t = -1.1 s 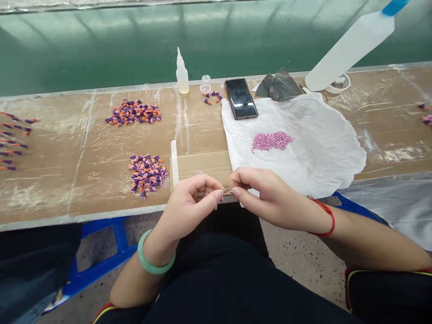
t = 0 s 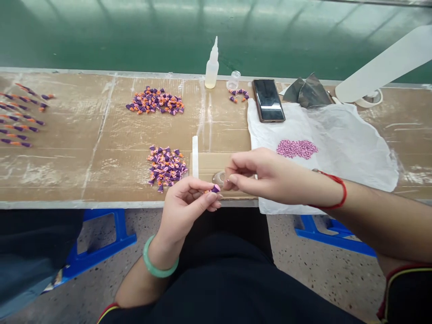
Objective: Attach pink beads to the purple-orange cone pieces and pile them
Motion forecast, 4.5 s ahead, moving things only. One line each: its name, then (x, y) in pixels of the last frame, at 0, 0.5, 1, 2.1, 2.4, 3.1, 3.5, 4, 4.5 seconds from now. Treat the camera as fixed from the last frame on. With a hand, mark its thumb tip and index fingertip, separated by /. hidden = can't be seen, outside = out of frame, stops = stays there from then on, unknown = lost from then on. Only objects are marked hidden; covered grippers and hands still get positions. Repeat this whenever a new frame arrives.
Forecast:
purple-orange cone piece: (214, 190) (229, 199) (232, 197) hidden hidden hidden hidden hidden hidden
purple-orange cone piece: hidden hidden hidden hidden hidden (166, 125) (197, 181) (223, 205) (269, 200)
left hand: (221, 194)/(212, 192) (236, 206)/(227, 201) (241, 204)/(230, 200) (159, 125)/(160, 126) (164, 114)/(165, 114) (167, 130)/(166, 127) (202, 186)/(199, 184) (228, 201)/(224, 207) (285, 201)/(285, 176)
right hand: (229, 181)/(239, 186) (237, 198)/(249, 205) (241, 195)/(255, 206) (290, 151)/(282, 159) (299, 150)/(288, 157) (305, 155)/(301, 160) (280, 159)/(280, 162) (278, 157)/(279, 162) (289, 175)/(294, 182)

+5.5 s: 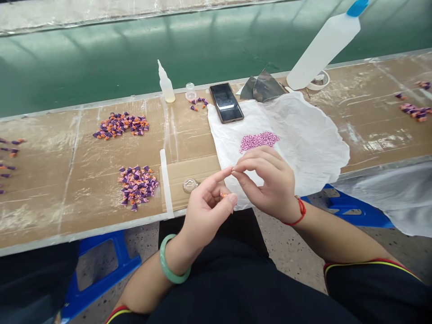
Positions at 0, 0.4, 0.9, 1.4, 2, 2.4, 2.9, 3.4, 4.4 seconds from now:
purple-orange cone piece: (225, 195) (231, 191) (159, 203) (176, 217) (173, 217) (188, 221) (188, 221) hidden hidden
left hand: (239, 195)/(235, 169) (234, 183)/(237, 164) (161, 197)/(159, 180) (175, 210)/(178, 201) (173, 209)/(177, 204) (187, 215)/(188, 214) (188, 214)/(189, 215) (199, 212)/(199, 213) (222, 211)/(212, 217)
right hand: (236, 170)/(235, 178) (235, 162)/(232, 171) (225, 180)/(226, 184) (216, 180)/(217, 185) (215, 181)/(215, 185) (215, 182)/(215, 186) (214, 182)/(213, 186) (214, 183)/(213, 190) (221, 210)/(212, 212)

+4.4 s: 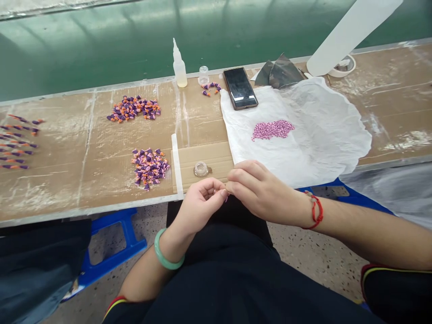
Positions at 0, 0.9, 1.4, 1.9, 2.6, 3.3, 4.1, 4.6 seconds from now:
purple-orange cone piece: hidden (216, 203) (190, 192) (188, 192) (176, 185) (188, 196) (194, 193) (193, 186)
pink bead: hidden hidden hidden hidden (188, 181) (195, 193) (200, 192) hidden
left hand: (235, 190)/(224, 197) (219, 204)/(219, 215) (193, 190)/(190, 195) (193, 192)/(189, 196) (180, 190)/(176, 188) (193, 203)/(188, 198) (199, 200)/(195, 197) (186, 186)/(189, 188)
right hand: (234, 189)/(224, 192) (234, 199)/(240, 208) (217, 177)/(222, 184) (205, 164)/(213, 168) (186, 181)/(197, 187) (198, 195)/(205, 202) (205, 192)/(209, 204) (235, 168)/(229, 176)

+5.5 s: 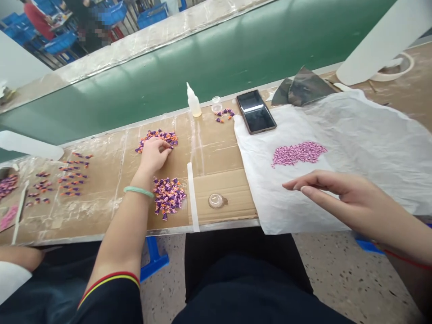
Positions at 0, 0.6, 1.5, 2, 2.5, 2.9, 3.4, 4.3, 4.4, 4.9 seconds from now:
purple-orange cone piece: hidden (186, 181) (219, 227) (259, 234) (262, 233) (263, 239) (258, 230) (251, 247) (250, 249) (213, 226)
pink bead: hidden hidden hidden (257, 201) (262, 206) hidden hidden (255, 232) (254, 233) hidden
left hand: (170, 150)/(170, 151) (192, 182)/(181, 181) (219, 223)/(221, 234) (256, 223)/(262, 200) (261, 226)/(265, 207) (269, 229)/(265, 216) (260, 218)/(262, 222) (260, 238)/(252, 248) (261, 241)/(250, 248) (218, 229)/(214, 227)
right hand: (300, 189)/(291, 194) (294, 170)/(295, 175) (275, 170)/(278, 176) (261, 203)/(264, 211) (267, 206)/(276, 219) (278, 218)/(262, 224) (262, 217)/(263, 221) (262, 234)/(265, 246) (260, 236)/(263, 247) (237, 204)/(241, 208)

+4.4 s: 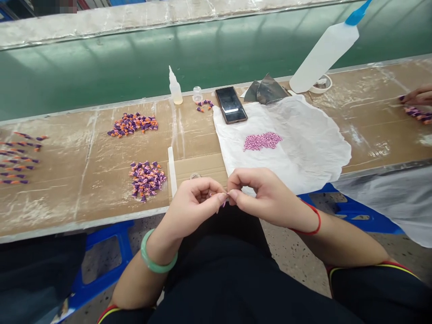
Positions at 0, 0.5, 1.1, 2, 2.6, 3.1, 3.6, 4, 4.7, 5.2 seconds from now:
purple-orange cone piece: (223, 203) (193, 198) (187, 196) (181, 196) (185, 199) (186, 199) (191, 197) (156, 187) hidden hidden
pink bead: (227, 193) hidden hidden (190, 195) (193, 197) (193, 196) (197, 196) hidden hidden hidden
left hand: (232, 195)/(224, 204) (197, 198)/(193, 199) (190, 195)/(187, 196) (185, 201)/(179, 197) (189, 203)/(183, 198) (191, 203)/(184, 199) (195, 202)/(189, 199) (158, 191)/(159, 188) (143, 132)/(144, 133) (142, 125)/(133, 133)
right hand: (232, 194)/(234, 202) (214, 178)/(217, 182) (199, 176)/(206, 179) (192, 195)/(200, 200) (197, 198)/(203, 205) (199, 196)/(206, 206) (204, 197)/(206, 206) (227, 170)/(227, 177) (248, 159)/(248, 168) (277, 144)/(273, 148)

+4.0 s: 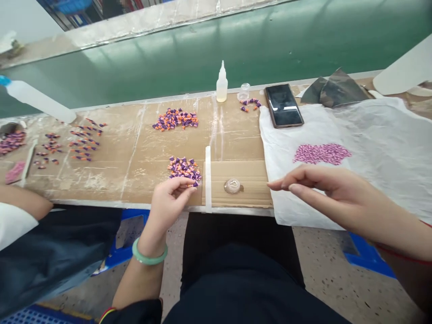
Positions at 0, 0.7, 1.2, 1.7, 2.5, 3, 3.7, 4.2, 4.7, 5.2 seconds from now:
purple-orange cone piece: hidden hidden (181, 124) (218, 176) (274, 205) hidden hidden (276, 214) (226, 210) (220, 208)
pink bead: hidden hidden hidden hidden hidden (285, 196) (294, 210) (287, 201) (268, 203) (250, 204)
left hand: (196, 189)/(196, 186) (183, 126)/(183, 127) (188, 120)/(178, 127) (221, 173)/(214, 176) (273, 201)/(275, 210) (286, 196)/(284, 206) (286, 219)/(286, 224) (274, 209)/(273, 218) (227, 210)/(224, 211) (221, 208)/(218, 207)
right hand: (285, 185)/(278, 191) (311, 174)/(303, 184) (355, 161)/(343, 165) (306, 161)/(303, 164) (298, 170)/(298, 177) (295, 192)/(290, 204) (290, 216)/(301, 227) (291, 200)/(293, 214) (246, 178)/(245, 184) (243, 179)/(244, 187)

